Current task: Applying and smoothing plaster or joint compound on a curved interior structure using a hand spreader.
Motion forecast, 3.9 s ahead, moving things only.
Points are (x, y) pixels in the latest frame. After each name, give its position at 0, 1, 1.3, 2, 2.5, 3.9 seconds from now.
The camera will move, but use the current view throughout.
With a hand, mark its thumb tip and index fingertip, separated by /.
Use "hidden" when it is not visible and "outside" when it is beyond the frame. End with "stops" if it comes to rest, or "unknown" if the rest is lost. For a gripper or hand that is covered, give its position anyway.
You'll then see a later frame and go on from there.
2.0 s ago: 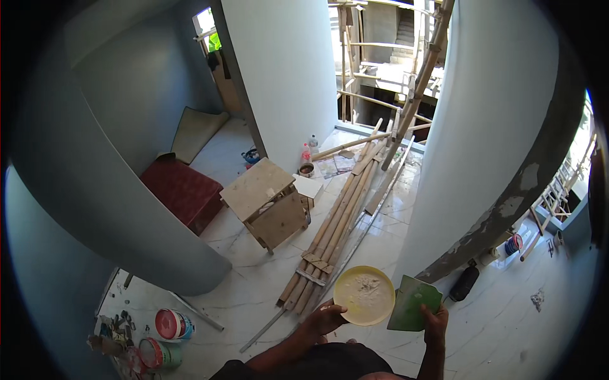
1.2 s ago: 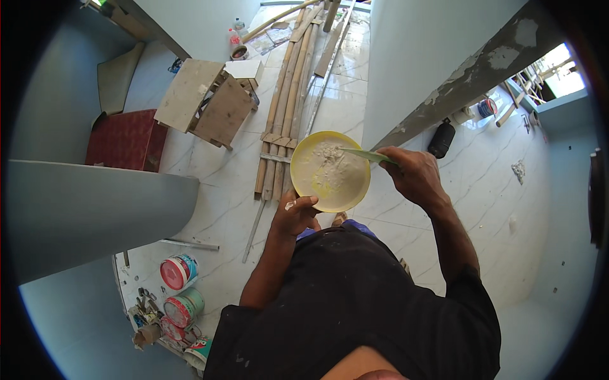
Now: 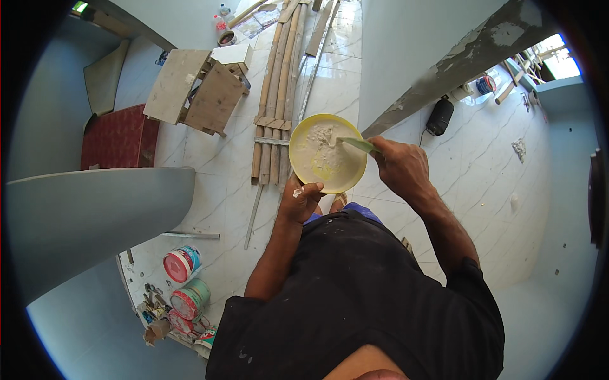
yellow bowl of plaster: (327, 154) (401, 121) (436, 93) (336, 110) (284, 108) (313, 111)
green plastic spreader: (359, 144) (457, 153) (494, 125) (498, 81) (467, 51) (503, 59)
left hand: (320, 183)/(318, 160) (376, 149)/(388, 124) (412, 120)/(424, 98) (309, 132)/(327, 115) (262, 126)/(278, 108) (290, 128)/(307, 114)
right hand: (375, 153)/(370, 147) (473, 156)/(468, 136) (510, 137)/(507, 113) (496, 91)/(504, 84) (452, 63)/(469, 54) (491, 66)/(504, 62)

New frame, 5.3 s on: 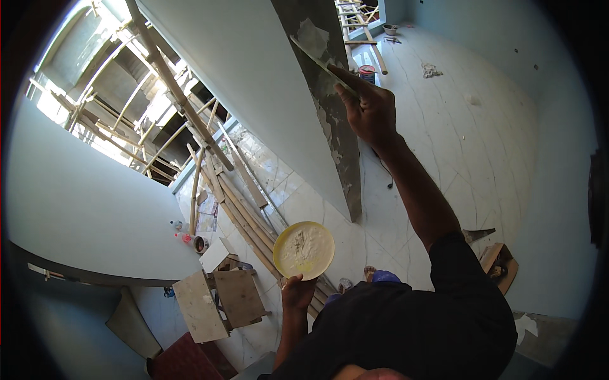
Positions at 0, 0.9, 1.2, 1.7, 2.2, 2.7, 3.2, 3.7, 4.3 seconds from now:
yellow bowl of plaster: (304, 251) (330, 245) (336, 248) (332, 248) (326, 238) (309, 232) (288, 264) (299, 258) (304, 260)
green plastic spreader: (325, 69) (356, 226) (349, 237) (346, 235) (366, 239) (370, 178) (341, 170) (356, 169) (343, 164)
left hand: (300, 275)/(302, 257) (321, 272)/(324, 255) (329, 274)/(330, 257) (330, 273)/(329, 256) (326, 265)/(325, 246) (306, 259)/(306, 240) (288, 286)/(286, 269) (296, 280)/(295, 263) (301, 281)/(300, 265)
right hand: (340, 84)/(337, 67) (371, 230)/(366, 224) (367, 235)/(358, 234) (362, 236)/(355, 233) (373, 233)/(366, 225) (376, 181)/(375, 173) (335, 188)/(340, 171) (356, 176)/(359, 167) (336, 180)/(342, 168)

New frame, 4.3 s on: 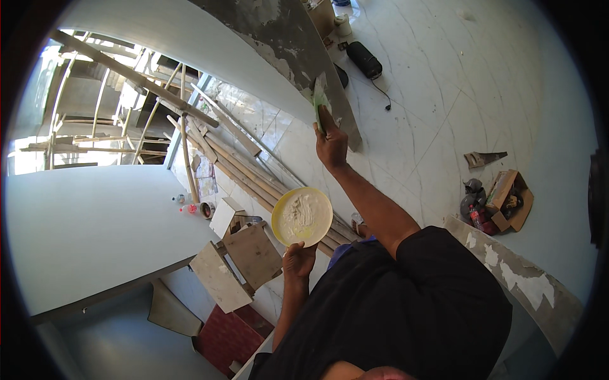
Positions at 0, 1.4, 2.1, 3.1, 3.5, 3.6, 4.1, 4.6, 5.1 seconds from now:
yellow bowl of plaster: (302, 218) (298, 226) (304, 206) (336, 201) (337, 200) (335, 199) (329, 200) (329, 199) (329, 195)
green plastic spreader: (321, 101) (321, 118) (354, 155) (358, 183) (346, 200) (350, 210) (370, 181) (348, 202) (344, 179)
left hand: (303, 243)/(299, 223) (298, 253)/(295, 231) (303, 234)/(301, 212) (334, 229)/(336, 211) (341, 228)/(339, 212) (338, 226)/(336, 211) (320, 223)/(329, 204) (326, 224)/(325, 202) (328, 226)/(329, 201)
right hand: (316, 122)/(320, 106) (314, 133)/(318, 118) (355, 163)/(356, 153) (370, 185)/(371, 179) (363, 210)/(363, 201) (364, 222)/(364, 204) (372, 175)/(371, 162) (360, 199)/(356, 193) (354, 179)/(353, 168)

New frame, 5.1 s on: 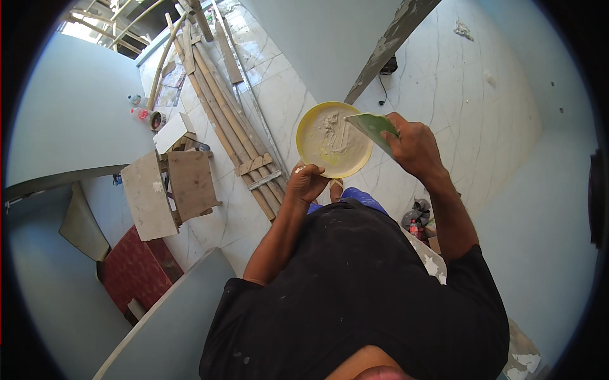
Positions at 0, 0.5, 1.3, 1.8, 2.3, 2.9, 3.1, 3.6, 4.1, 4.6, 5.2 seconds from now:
yellow bowl of plaster: (334, 140) (346, 153) (336, 138) (333, 134) (333, 134) (330, 133) (329, 134) (328, 133) (331, 133) (329, 134) (322, 136)
green plastic spreader: (374, 128) (356, 143) (360, 135) (358, 136) (355, 126) (341, 138) (356, 134) (364, 131) (350, 144) (345, 148) (371, 156)
left hand: (321, 169)/(328, 146) (329, 180)/(337, 159) (329, 169)/(328, 143) (332, 166)/(329, 141) (333, 169)/(328, 142) (333, 166)/(330, 141) (331, 165)/(327, 142) (334, 166)/(330, 143) (337, 166)/(331, 146) (335, 163)/(330, 145) (317, 167)/(322, 147)
right hand: (385, 133)/(387, 124) (378, 145)/(375, 145) (375, 152)/(375, 148) (372, 145)/(372, 141) (368, 134)/(366, 129) (364, 149)/(355, 141) (376, 142)/(368, 136) (371, 139)/(377, 132) (361, 152)/(364, 145) (356, 152)/(355, 143) (382, 149)/(379, 136)

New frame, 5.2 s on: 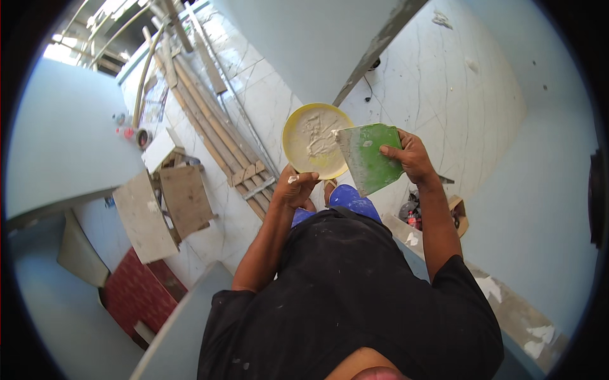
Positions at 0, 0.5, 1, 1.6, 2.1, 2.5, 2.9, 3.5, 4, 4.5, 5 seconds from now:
yellow bowl of plaster: (318, 142) (294, 121) (286, 113) (269, 86) (270, 74) (274, 73) (273, 74) (266, 73) (286, 89) (328, 129) (335, 136)
green plastic spreader: (369, 157) (376, 123) (339, 116) (329, 109) (326, 98) (328, 101) (323, 116) (308, 115) (322, 140) (346, 142) (348, 135)
left hand: (316, 174)/(318, 152) (282, 152)/(288, 129) (269, 138)/(274, 118) (246, 87)/(260, 87) (247, 69)/(262, 73) (250, 69)/(266, 71) (249, 70)/(264, 72) (246, 70)/(259, 71) (265, 83)/(277, 88) (306, 124)/(318, 128) (312, 131)/(322, 135)
right hand: (380, 149)/(375, 136) (389, 125)/(386, 117) (341, 118)/(340, 115) (323, 112)/(332, 109) (311, 108)/(326, 101) (316, 115)/(331, 105) (328, 121)/(332, 124) (316, 111)/(308, 109) (332, 141)/(332, 141) (343, 153)/(349, 151) (344, 153)/(350, 148)

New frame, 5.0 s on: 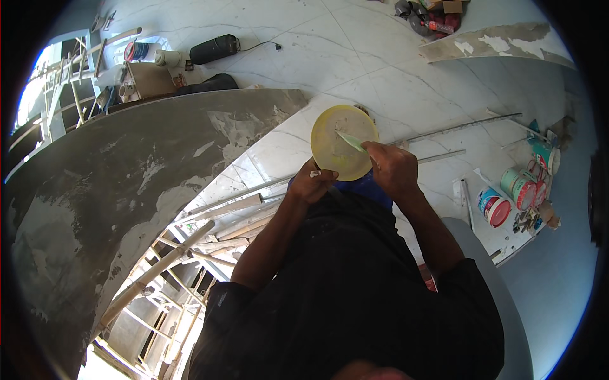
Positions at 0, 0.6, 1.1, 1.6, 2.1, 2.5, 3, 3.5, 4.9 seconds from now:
yellow bowl of plaster: (344, 142) (337, 128) (333, 124) (335, 111) (352, 114) (349, 112) (347, 111) (350, 105) (347, 132)
green plastic spreader: (351, 142) (337, 150) (337, 135) (359, 148) (373, 116) (360, 148) (352, 148) (368, 122) (388, 147)
left hand: (335, 174)/(339, 156) (332, 163)/(335, 145) (316, 149)/(327, 131) (295, 122)/(324, 112) (315, 121)/(336, 112) (313, 121)/(334, 112) (310, 122)/(332, 110) (316, 117)/(333, 106) (317, 140)/(335, 130)
right hand: (373, 154)/(368, 144) (363, 157)/(354, 151) (362, 142)/(353, 136) (367, 166)/(359, 158) (402, 122)/(393, 117) (388, 152)/(379, 146) (377, 150)/(369, 143) (392, 132)/(386, 124) (397, 141)/(386, 127)

